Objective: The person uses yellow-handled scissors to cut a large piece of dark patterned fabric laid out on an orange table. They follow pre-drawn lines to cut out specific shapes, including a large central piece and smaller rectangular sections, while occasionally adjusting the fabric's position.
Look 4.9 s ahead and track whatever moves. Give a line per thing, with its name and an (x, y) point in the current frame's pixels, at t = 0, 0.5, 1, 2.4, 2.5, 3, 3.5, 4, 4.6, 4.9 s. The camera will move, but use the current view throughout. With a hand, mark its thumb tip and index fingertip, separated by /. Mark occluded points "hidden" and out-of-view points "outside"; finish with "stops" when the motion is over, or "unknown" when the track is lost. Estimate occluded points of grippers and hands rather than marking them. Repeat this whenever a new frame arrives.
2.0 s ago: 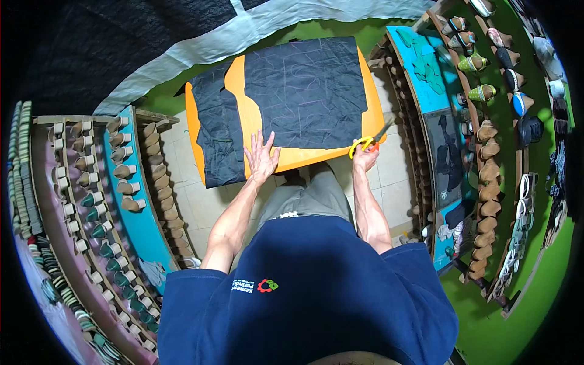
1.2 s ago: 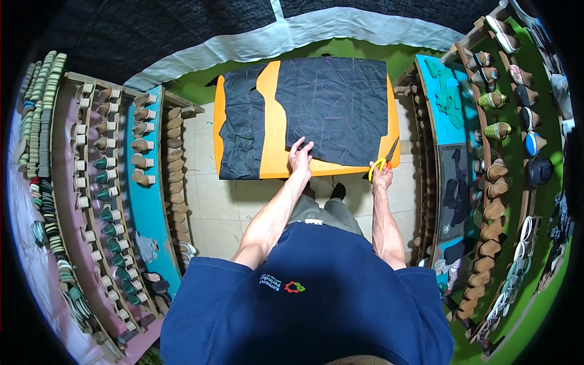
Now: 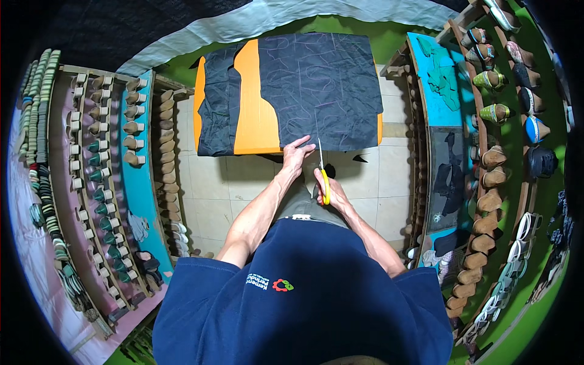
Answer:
yellow-handled scissors: (323, 173) (321, 170) (320, 165) (325, 162) (324, 159) (320, 153) (315, 150) (310, 147) (306, 141) (305, 138)
left hand: (314, 146)/(310, 136) (314, 147)/(310, 136) (312, 147)/(309, 136) (307, 173)/(304, 161) (306, 173)/(304, 161) (293, 170)/(278, 153) (299, 153)/(301, 141) (294, 151)/(298, 142) (292, 154)/(295, 146) (292, 157)/(295, 150)
right hand: (317, 170)/(318, 189) (315, 167)/(316, 186) (313, 163)/(316, 182) (319, 160)/(325, 178) (318, 159)/(323, 177) (314, 150)/(321, 169) (311, 148)/(315, 169) (304, 144)/(308, 164) (300, 137)/(305, 158) (299, 134)/(303, 155)

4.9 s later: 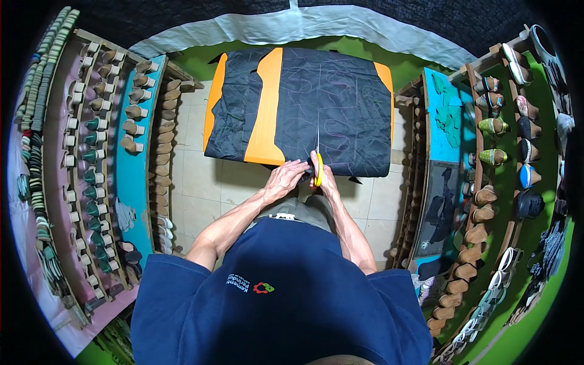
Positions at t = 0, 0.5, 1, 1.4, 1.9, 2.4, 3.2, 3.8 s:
yellow-handled scissors: (318, 157) (316, 154) (317, 150) (316, 147) (316, 139) (316, 130) (318, 124) (324, 156)
left hand: (302, 174)/(307, 167) (299, 182)/(304, 174) (297, 190)/(302, 182) (296, 192)/(300, 185) (294, 196)/(300, 190) (294, 198)/(299, 191) (303, 173)/(303, 159) (297, 154)/(298, 140)
right hand: (314, 152)/(313, 172) (311, 149)/(314, 171) (310, 145)/(313, 166) (310, 142)/(314, 164) (310, 133)/(315, 156) (309, 125)/(316, 148) (313, 116)/(315, 138) (320, 152)/(318, 173)

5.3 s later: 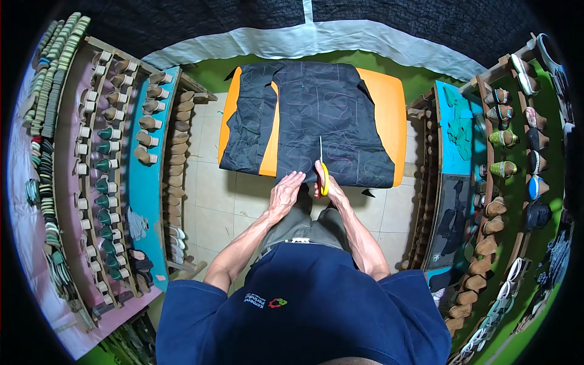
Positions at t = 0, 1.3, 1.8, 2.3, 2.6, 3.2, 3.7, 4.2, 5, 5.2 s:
yellow-handled scissors: (323, 168) (326, 175) (324, 171) (324, 165) (324, 161) (326, 150) (330, 180) (333, 173) (323, 159) (320, 157)
left hand: (298, 186)/(304, 175) (308, 164)/(308, 147) (311, 160)/(312, 141) (309, 160)/(312, 142) (307, 160)/(312, 143) (307, 161)/(312, 144) (309, 182)/(311, 165) (307, 167)/(307, 147) (297, 144)/(300, 127) (297, 139)/(303, 126)
right hand: (319, 162)/(317, 183) (320, 172)/(321, 189) (318, 168)/(321, 186) (318, 161)/(320, 179) (317, 157)/(319, 176) (319, 146)/(321, 165) (325, 177)/(325, 194) (327, 170)/(331, 188) (316, 156)/(322, 175) (313, 155)/(319, 173)

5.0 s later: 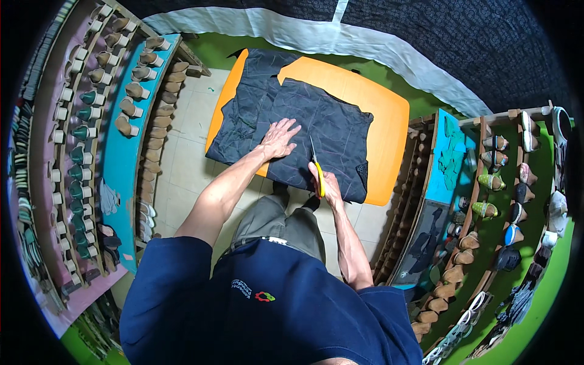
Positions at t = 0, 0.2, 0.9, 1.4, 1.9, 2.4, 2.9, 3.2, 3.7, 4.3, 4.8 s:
yellow-handled scissors: (318, 167) (315, 164) (311, 157) (309, 152) (309, 147) (311, 137) (314, 126) (315, 118) (319, 107) (298, 114) (305, 106)
large dark marked fabric: (319, 140) (318, 141) (321, 140) (322, 138) (322, 137) (322, 134) (323, 132) (325, 131) (346, 132) stops
dark marked fabric strip: hidden hidden hidden hidden hidden hidden hidden hidden (295, 129) (290, 139) (283, 133)
left hand: (292, 144)/(298, 127) (292, 139)/(301, 127) (295, 139)/(305, 126) (295, 135)/(306, 122) (294, 133)/(305, 118) (294, 133)/(306, 117) (294, 136)/(302, 123) (292, 135)/(302, 123) (290, 140)/(297, 124) (292, 159)/(272, 139) (292, 155)/(272, 120)
right hand: (311, 164)/(313, 182) (309, 161)/(310, 180) (306, 153)/(302, 172) (303, 147)/(300, 167) (303, 141)/(300, 160) (305, 132)/(303, 151) (308, 120)/(306, 141) (309, 113)/(308, 134) (305, 116)/(321, 115) (302, 125)/(306, 110) (286, 119)/(296, 115)

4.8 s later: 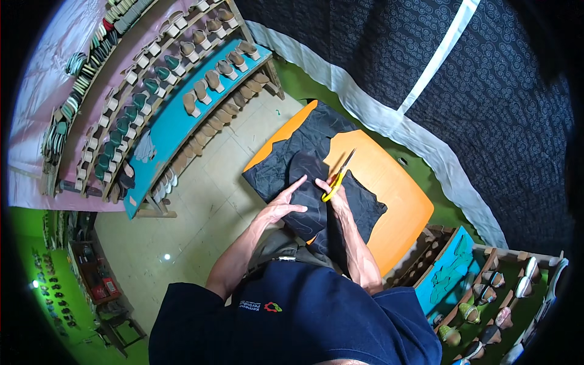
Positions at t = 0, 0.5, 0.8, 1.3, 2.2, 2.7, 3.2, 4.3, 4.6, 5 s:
yellow-handled scissors: (338, 178) (371, 63) (370, 50) (363, 151) (355, 225) (393, 178) (363, 263) (315, 275) (330, 258) (323, 269)
large dark marked fabric: (358, 217) (358, 217) (358, 217) (358, 217) (364, 213) (374, 219) (366, 214) (356, 221) (357, 218) (368, 218)
dark marked fabric strip: (307, 193) (315, 155) (312, 139) (300, 158) (296, 151) stops
left hand: (305, 213)/(305, 176) (284, 243)/(286, 227) (261, 197)/(262, 191) (261, 174)/(253, 160) (311, 226)/(319, 212) (325, 241)/(337, 229) (339, 200)/(351, 187) (338, 218)/(351, 209) (317, 240)/(330, 231) (334, 234)/(343, 227)
right hand: (317, 181)/(328, 181) (330, 77)/(352, 72) (350, 59)/(365, 53) (359, 159)/(369, 150) (353, 233)/(370, 223) (388, 188)/(401, 181) (357, 267)/(369, 266) (307, 273)/(318, 277) (322, 259)/(328, 264) (315, 268)/(318, 278)

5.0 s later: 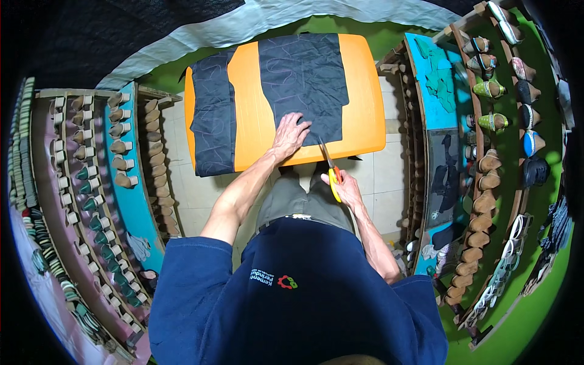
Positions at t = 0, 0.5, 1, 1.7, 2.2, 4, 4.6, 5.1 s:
yellow-handled scissors: (331, 171) (321, 165) (321, 165) (320, 166) (320, 161) (322, 161) (320, 154) (319, 148)
left hand: (308, 135)/(309, 123) (307, 147)/(307, 134) (307, 147)/(308, 141) (313, 149)/(314, 142) (311, 154)/(313, 148) (302, 165)/(307, 145) (304, 166)/(310, 148) (303, 169)/(308, 151)
right hand: (323, 177)/(337, 183) (316, 166)/(317, 181) (315, 163)/(315, 181) (315, 164)/(313, 181) (317, 158)/(314, 175) (316, 160)/(317, 176) (313, 153)/(315, 167) (311, 146)/(314, 162)

